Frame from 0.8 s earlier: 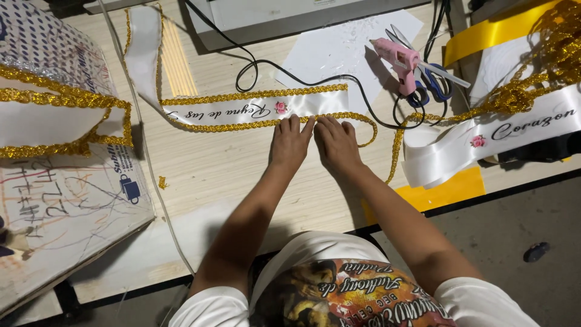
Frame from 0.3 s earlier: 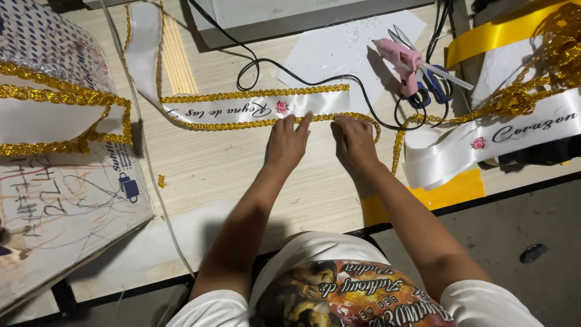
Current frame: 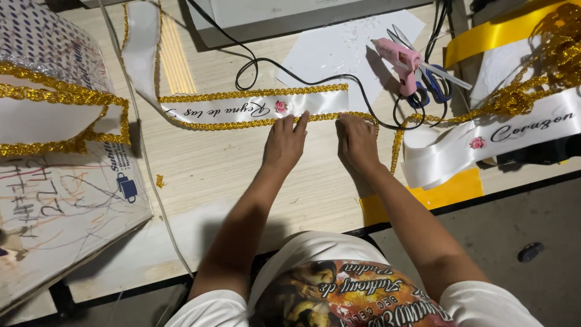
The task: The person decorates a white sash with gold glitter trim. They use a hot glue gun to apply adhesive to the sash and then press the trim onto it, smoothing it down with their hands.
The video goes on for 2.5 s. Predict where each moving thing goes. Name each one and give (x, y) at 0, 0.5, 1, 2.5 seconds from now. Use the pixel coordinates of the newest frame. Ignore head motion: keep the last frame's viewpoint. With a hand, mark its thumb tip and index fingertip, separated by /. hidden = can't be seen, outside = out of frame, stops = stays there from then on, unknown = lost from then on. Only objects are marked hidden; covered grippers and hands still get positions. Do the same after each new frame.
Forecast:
right hand: (346, 130)/(342, 117) (352, 119)/(351, 107) (318, 128)/(318, 117) (350, 128)/(344, 115)

